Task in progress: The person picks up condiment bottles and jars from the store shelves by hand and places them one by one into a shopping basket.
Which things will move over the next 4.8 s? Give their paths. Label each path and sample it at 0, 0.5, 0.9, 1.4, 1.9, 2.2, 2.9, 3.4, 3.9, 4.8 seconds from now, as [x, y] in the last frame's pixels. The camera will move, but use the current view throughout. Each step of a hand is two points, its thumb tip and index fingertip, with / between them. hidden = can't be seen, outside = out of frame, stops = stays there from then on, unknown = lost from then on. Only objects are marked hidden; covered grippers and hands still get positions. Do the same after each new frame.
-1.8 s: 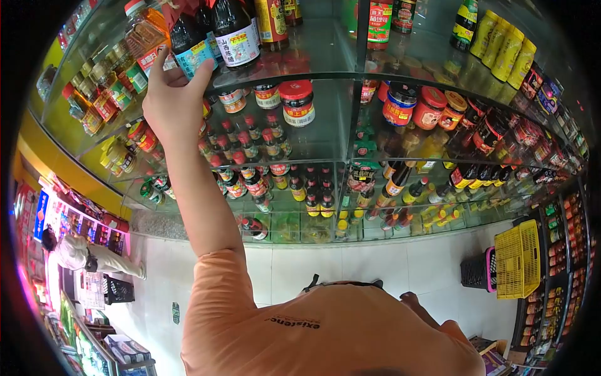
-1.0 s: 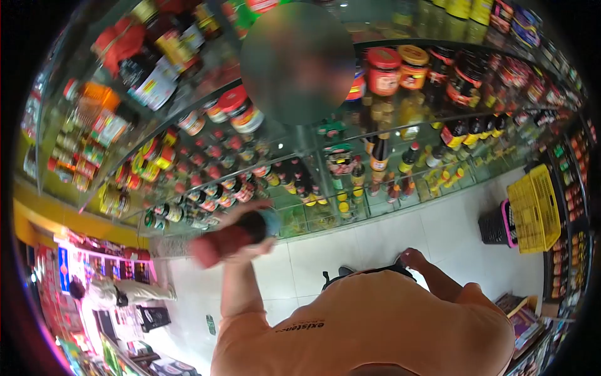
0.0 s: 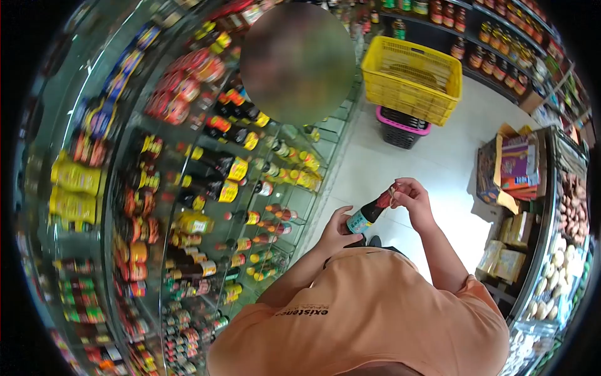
dark bottle with blue label and red cloth cap: [370, 211] [391, 124] [378, 80] [404, 50] [399, 76] [396, 86] hidden hidden hidden hidden
left hand: [360, 236]/[353, 209] [377, 140]/[375, 129] [370, 93]/[366, 84] [355, 113]/[351, 114] [384, 172]/[383, 174] [397, 182]/[394, 184] [390, 185]/[390, 188] [372, 225]/[373, 225] [384, 251]/[387, 249] [122, 329]/[120, 339]
right hand: [397, 194]/[397, 182] [416, 114]/[416, 105] [401, 73]/[397, 67] [412, 50]/[412, 49] [402, 78]/[402, 76] [398, 86]/[397, 85] [392, 82]/[392, 81] [363, 142]/[360, 142] [329, 159]/[331, 158] [310, 171]/[313, 170]

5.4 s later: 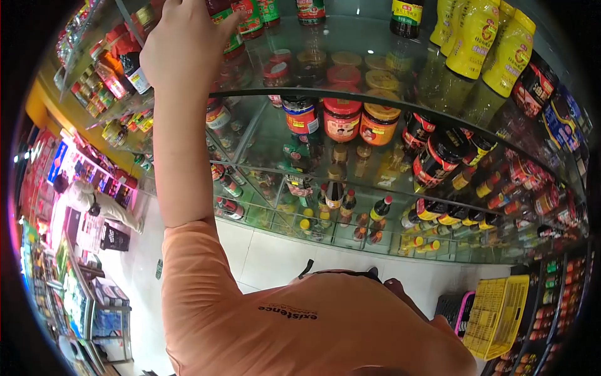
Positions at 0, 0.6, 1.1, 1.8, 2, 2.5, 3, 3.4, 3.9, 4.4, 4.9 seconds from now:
red sauce bottle with green label and yellow cap: [225, 26] [228, 28] [207, 13] [440, 299] [458, 330] [494, 340] [517, 307] [528, 301] [508, 301] [495, 301] hidden
left hand: [230, 17]/outside [226, 14]/outside [247, 17]/outside [432, 314]/[447, 290] [449, 342]/[464, 322] [487, 338]/[492, 328] [510, 303]/[516, 293] [508, 287]/[511, 277] [426, 323]/[425, 318] [434, 344]/[430, 341] [444, 328]/[439, 326]
right hand: [384, 285]/[385, 282] [385, 292]/[384, 292] [391, 299]/[390, 300] [443, 320]/[443, 313] [471, 334]/[472, 326] [503, 351]/[503, 347] [524, 318]/[524, 315] [532, 309]/[532, 308] [509, 302]/[509, 300] [495, 304]/[495, 300] [497, 298]/[495, 299]

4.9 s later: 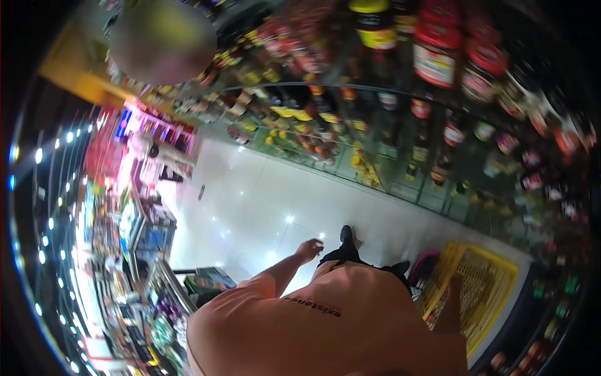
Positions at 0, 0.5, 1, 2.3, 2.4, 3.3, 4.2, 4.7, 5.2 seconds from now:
dark sauce jar with black lid and red-black label: [201, 73] [201, 73] [199, 77] [380, 225] [397, 238] [459, 258] hidden hidden hidden
left hand: [322, 247]/[321, 244] [213, 108]/[201, 109] [207, 84]/[199, 81] [361, 232]/[374, 203] [378, 239]/[393, 212] [319, 251]/[318, 248] [305, 203]/[308, 203] [268, 86]/[260, 83] [267, 93]/[263, 90]
right hand: [453, 273]/[452, 274] [434, 260]/[436, 262] [369, 241]/[371, 239] [390, 249]/[405, 228] [407, 261]/[419, 242] [455, 261]/[462, 257] [455, 273]/[456, 278] [438, 285]/[441, 287] [407, 290]/[411, 289]

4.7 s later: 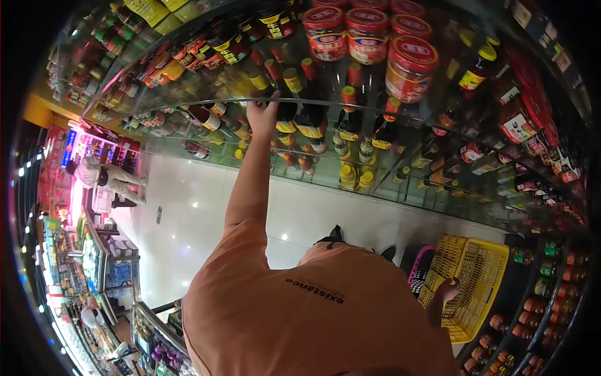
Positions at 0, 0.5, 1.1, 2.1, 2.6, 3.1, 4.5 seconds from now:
large dark bottle with yellow label and gold cap: [285, 113] [274, 105] [318, 203] [492, 310] [484, 321] [465, 317] hidden
left hand: [278, 96]/[263, 90] [276, 105]/[269, 101] [321, 208]/[315, 197] [476, 296]/[478, 281] [482, 293]/[476, 302] [413, 259]/[405, 262] [316, 233]/[315, 235]
right hand: [453, 280]/[455, 280] [430, 291]/[433, 289] [338, 226]/[346, 207] [521, 328]/[522, 322] [498, 341]/[498, 340] [466, 320]/[468, 321] [463, 297]/[468, 297]

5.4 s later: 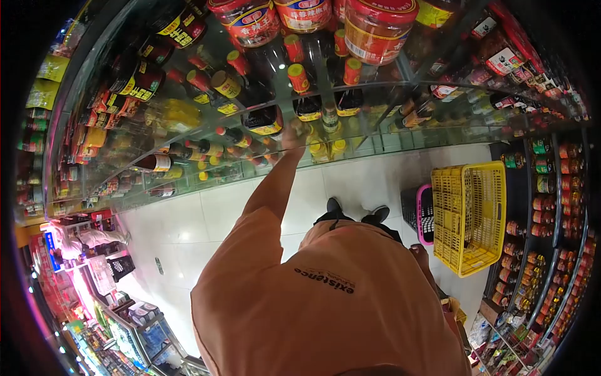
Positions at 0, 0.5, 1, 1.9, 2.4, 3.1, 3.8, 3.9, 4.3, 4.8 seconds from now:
slim dark bottle with pale green label and gold cap: [299, 130] [341, 191] [465, 218] [512, 233] [479, 231] hidden hidden hidden hidden hidden
clear bottle of yellow oil: [188, 115] [188, 115] [188, 115] [188, 115] [188, 115] [188, 115] [188, 115] [175, 118] [178, 147] [369, 200]
left hand: [309, 131]/[298, 121] [355, 200]/[344, 179] [464, 235]/[468, 201] [496, 214]/[490, 214] [400, 231]/[394, 229] [380, 240]/[376, 239] [190, 125]/[168, 136] [188, 118]/[166, 129] [200, 136]/[182, 143] [358, 213]/[348, 190]
right hand: [411, 249]/[413, 247] [390, 210]/[390, 195] [481, 229]/[485, 217] [526, 241]/[528, 236] [484, 232]/[487, 232] [468, 232]/[473, 228] [463, 220]/[463, 217] [451, 225]/[453, 221] [425, 230]/[427, 227] [404, 202]/[406, 186]

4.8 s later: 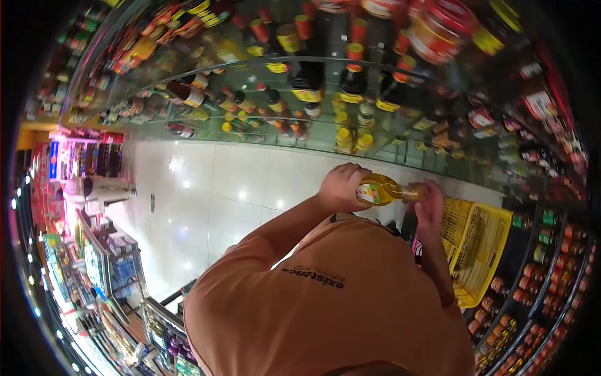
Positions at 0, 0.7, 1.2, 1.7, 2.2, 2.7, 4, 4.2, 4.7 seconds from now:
clear bottle of yellow oil: [383, 191] [501, 264] [472, 259] [465, 252] hidden hidden hidden hidden hidden
tall brown bottle with orange-white label: [185, 93] [185, 93] [185, 93] [185, 93] [185, 93] [185, 93] [321, 175] [326, 177] [337, 181]
left hand: [369, 199]/[368, 173] [443, 234]/[444, 223] [358, 251]/[354, 248] [377, 255]/[372, 250] [346, 244]/[341, 242] [211, 132]/[200, 134] [293, 177]/[296, 164] [244, 143]/[263, 141] [178, 95]/[159, 105]
right hand: [415, 202]/[422, 188] [504, 268]/[508, 265] [472, 260]/[475, 260] [463, 256]/[467, 256] [459, 253]/[464, 251] [427, 239]/[428, 237] [318, 168]/[318, 157] [343, 158]/[335, 150] [379, 166]/[366, 153]

